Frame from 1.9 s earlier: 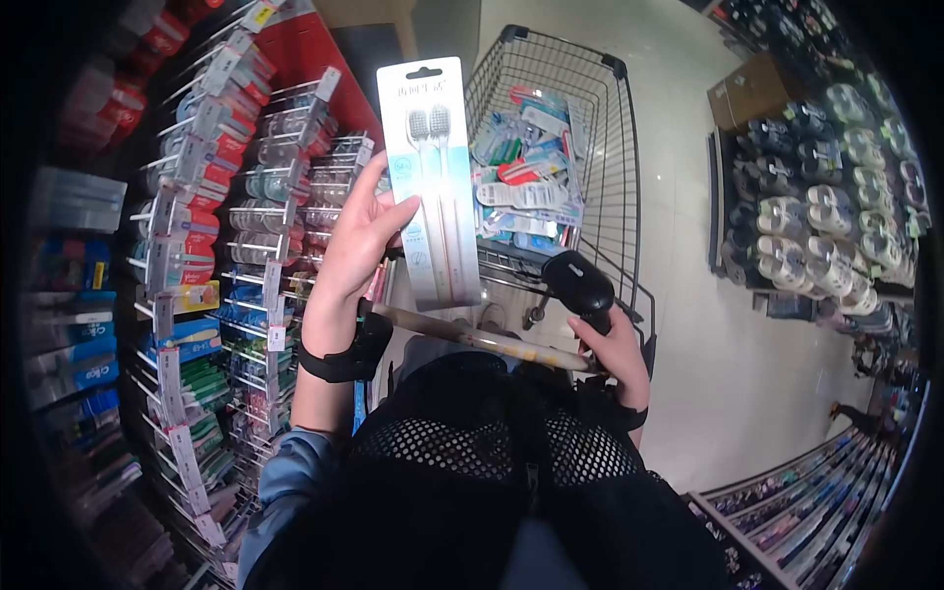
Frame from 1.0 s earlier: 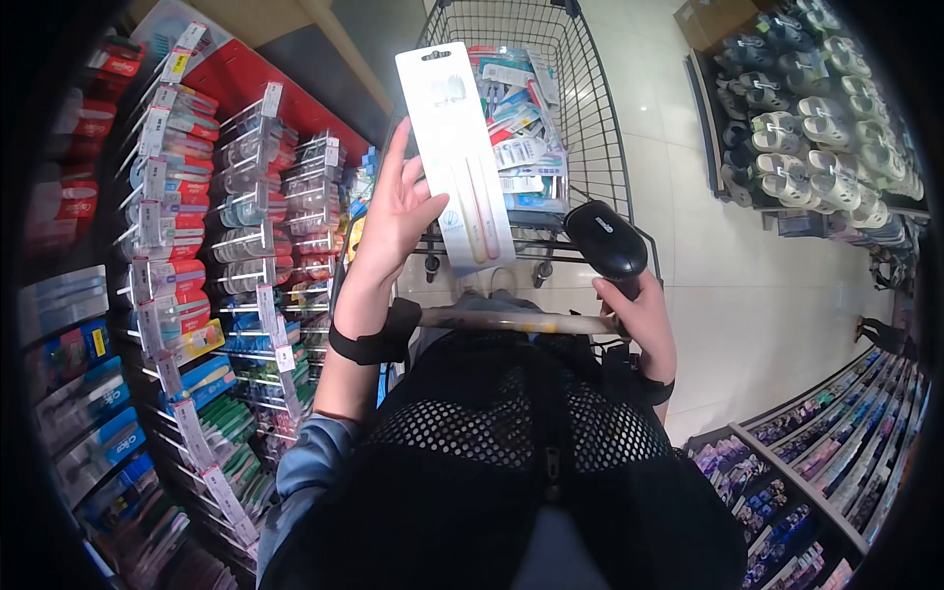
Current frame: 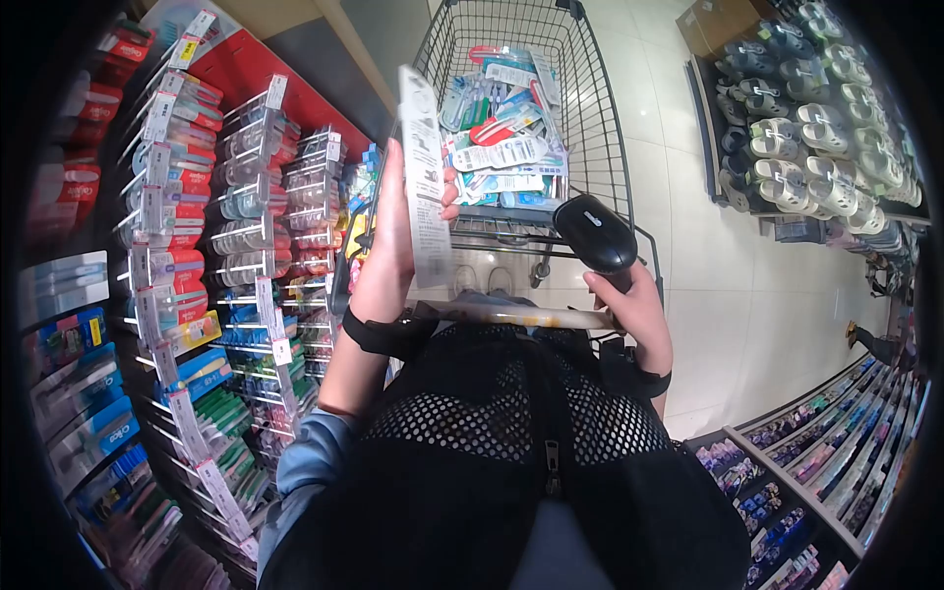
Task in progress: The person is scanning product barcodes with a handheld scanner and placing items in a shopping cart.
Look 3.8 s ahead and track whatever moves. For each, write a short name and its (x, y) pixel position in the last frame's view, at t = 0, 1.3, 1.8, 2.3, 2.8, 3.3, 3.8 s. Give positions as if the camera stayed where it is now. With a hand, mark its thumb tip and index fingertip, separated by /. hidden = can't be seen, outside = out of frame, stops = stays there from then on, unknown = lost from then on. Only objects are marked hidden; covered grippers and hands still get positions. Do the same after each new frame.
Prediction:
white and light-blue toothbrush twin pack: (425, 177) (503, 119) (495, 116) (496, 116) (494, 126) (495, 136) (493, 155)
black handheld barcode scanner: (597, 237) (593, 254) (582, 249) (581, 248) (601, 242) (607, 241) (611, 244)
left hand: (397, 159)/(451, 150) (474, 104)/(501, 95) (467, 105)/(495, 93) (463, 105)/(495, 94) (461, 111)/(499, 102) (468, 124)/(501, 119) (474, 132)/(507, 131)
right hand: (586, 276)/(596, 266) (582, 301)/(590, 277) (571, 291)/(578, 272) (567, 294)/(575, 272) (584, 284)/(593, 265) (591, 281)/(599, 267) (596, 281)/(604, 269)

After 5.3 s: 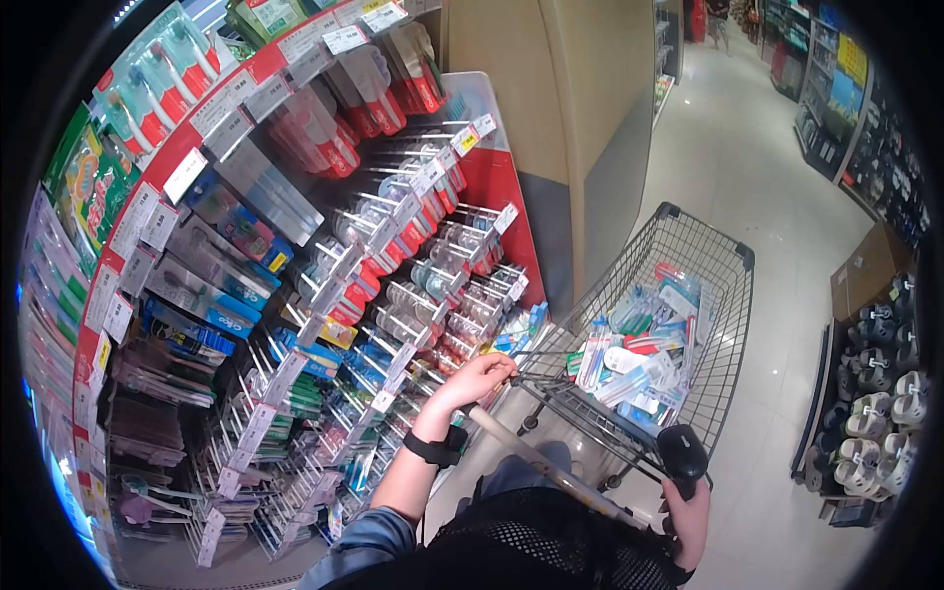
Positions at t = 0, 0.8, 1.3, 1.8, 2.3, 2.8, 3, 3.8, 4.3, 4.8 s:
red and white toothbrush pack: (417, 71) (417, 71) (420, 70) (447, 79) (665, 241) (707, 241) (704, 236) (716, 237) (703, 250) (701, 250)
black handheld barcode scanner: (683, 456) (690, 400) (714, 384) (717, 374) (740, 364) (764, 340) (759, 337) (748, 341) (739, 345) (732, 342)
wire shopping cart: (634, 361) (640, 305) (662, 286) (679, 277) (697, 282) stops
left hand: (509, 370)/(514, 371) (407, 77)/(400, 63) (412, 70)/(416, 69) (426, 75)/(434, 73) (667, 225)/(683, 242) (696, 214)/(722, 231) (685, 205)/(718, 235) (687, 208)/(729, 230) (682, 223)/(708, 241) (676, 221)/(706, 237)
right hand: (665, 482)/(674, 475) (673, 424)/(681, 422) (696, 403)/(703, 403) (706, 389)/(711, 392) (732, 384)/(734, 380) (753, 367)/(754, 357) (750, 363)/(751, 350) (740, 370)/(744, 353) (730, 371)/(733, 359) (724, 367)/(729, 353)

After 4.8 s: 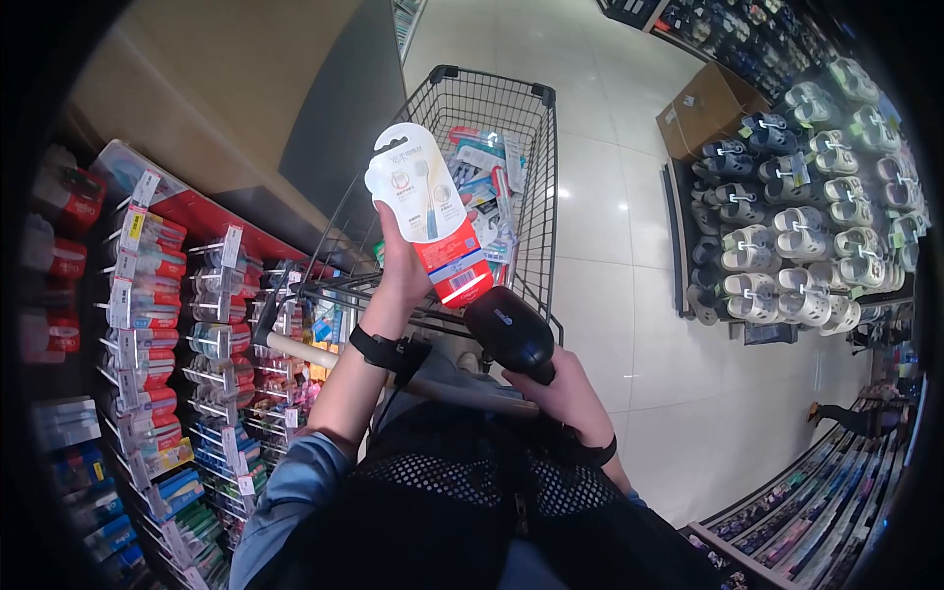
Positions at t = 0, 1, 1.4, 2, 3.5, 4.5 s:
red and white toothbrush pack: (429, 217) (432, 248) (436, 231) (513, 190) stops
black handheld barcode scanner: (512, 333) (525, 322) (541, 316) (544, 286) (599, 131) (581, 28)
wire shopping cart: (465, 224) (465, 224) (465, 224) (447, 200) (485, 81) (497, 15)
left hand: (373, 198)/(443, 182) (435, 225)/(450, 225) (449, 221)/(450, 219) (357, 280)/(361, 277) (460, 185)/(440, 170) (496, 50)/(478, 46)
right hand: (507, 379)/(513, 348) (517, 366)/(527, 337) (530, 354)/(542, 331) (532, 319)/(541, 305) (583, 145)/(594, 150) (575, 33)/(581, 37)

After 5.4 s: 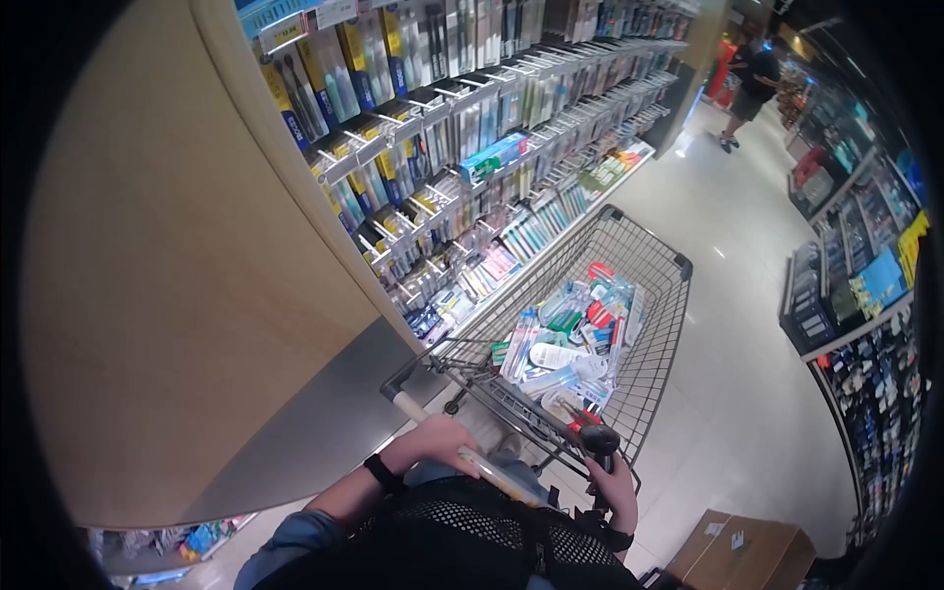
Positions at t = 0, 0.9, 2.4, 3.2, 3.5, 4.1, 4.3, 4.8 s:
yellow and blue toothbrush twin pack: hidden hidden (530, 149) (602, 243) (583, 249) (584, 244) (579, 236) (573, 234)
black handheld barcode scanner: (599, 442) (624, 363) (622, 354) (634, 349) (640, 343) (620, 307) (606, 301) (598, 300)
wire shopping cart: (571, 351) (578, 292) (583, 285) (587, 286) stops
left hand: (476, 476)/(467, 454) (470, 182)/(466, 168) (520, 171)/(519, 163) (589, 271)/(594, 237) (576, 250)/(591, 243) (578, 244)/(600, 251) (561, 221)/(595, 241) (551, 220)/(586, 233)
right hand: (587, 462)/(596, 458) (616, 378)/(623, 380) (611, 363)/(620, 363) (618, 357)/(636, 363) (623, 355)/(635, 359) (606, 332)/(614, 323) (594, 324)/(602, 316) (589, 320)/(595, 316)

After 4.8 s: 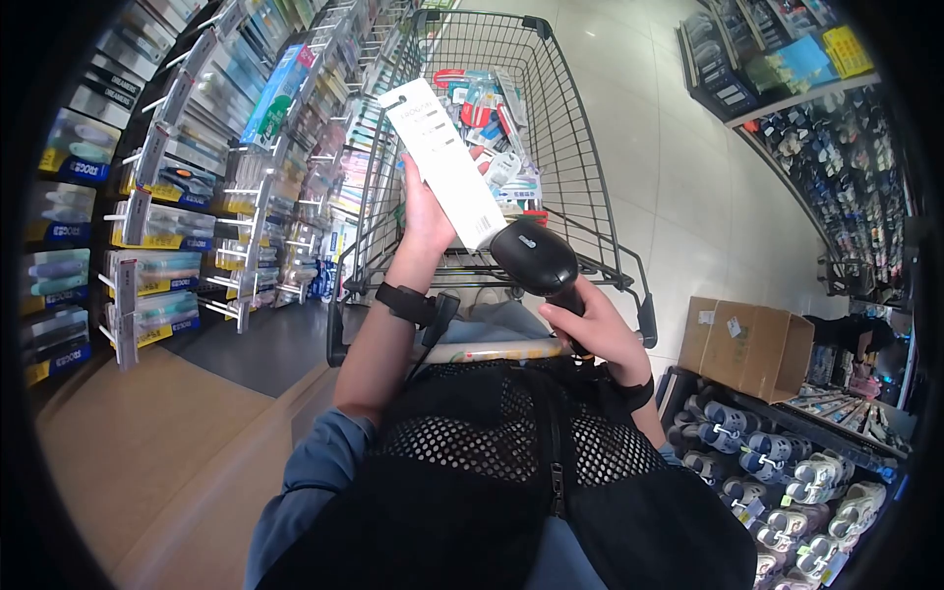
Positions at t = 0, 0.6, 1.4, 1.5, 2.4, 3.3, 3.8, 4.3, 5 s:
yellow and blue toothbrush twin pack: (443, 165) (442, 160) (436, 163) (437, 164) (439, 173) (452, 181) (474, 175) stops
black handheld barcode scanner: (535, 261) (532, 258) (536, 255) (544, 255) (579, 246) (602, 243) (582, 226) (582, 222) (627, 209)
wire shopping cart: (475, 171) (475, 171) (475, 171) (475, 171) (475, 171) (475, 171) (475, 171) (466, 149) (472, 134)
left hand: (398, 155)/(456, 138) (399, 150)/(453, 132) (404, 153)/(447, 135) (404, 153)/(445, 134) (422, 151)/(463, 151) (474, 183)/(438, 142) (222, 206)/(215, 199) unknown
right hand: (541, 310)/(539, 279) (537, 306)/(535, 283) (539, 307)/(536, 276) (544, 305)/(542, 271) (566, 293)/(573, 257) (595, 283)/(596, 261) (585, 262)/(583, 251) (589, 257)/(588, 248) (632, 245)/(627, 232)

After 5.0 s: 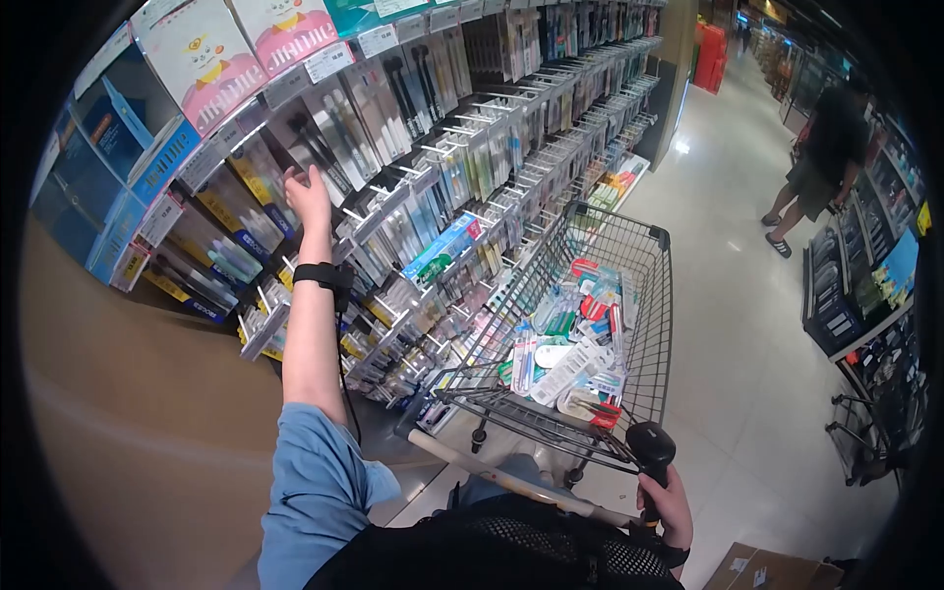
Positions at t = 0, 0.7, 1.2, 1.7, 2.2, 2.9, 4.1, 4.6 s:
white pack of two black toothbrushes: (316, 158) (313, 170) (410, 220) (604, 308) (629, 318) (588, 307) (568, 292) (568, 293)
black handheld barcode scanner: (651, 448) (626, 430) (628, 428) (639, 422) (656, 435) (652, 382) (601, 377) (602, 379)
wire shopping cart: (572, 350) (573, 334) (579, 325) (594, 330) (599, 332) (585, 318) stops
left hand: (314, 167)/(292, 169) (295, 178)/(306, 177) (388, 223)/(400, 222) (592, 321)/(593, 305) (614, 338)/(617, 321) (576, 275)/(613, 298) (540, 275)/(580, 276) (542, 276)/(581, 276)
right hand: (640, 478)/(644, 467) (617, 455)/(624, 447) (620, 453)/(623, 442) (632, 447)/(632, 444) (644, 467)/(650, 449) (632, 412)/(641, 402) (587, 405)/(597, 389) (588, 406)/(598, 391)

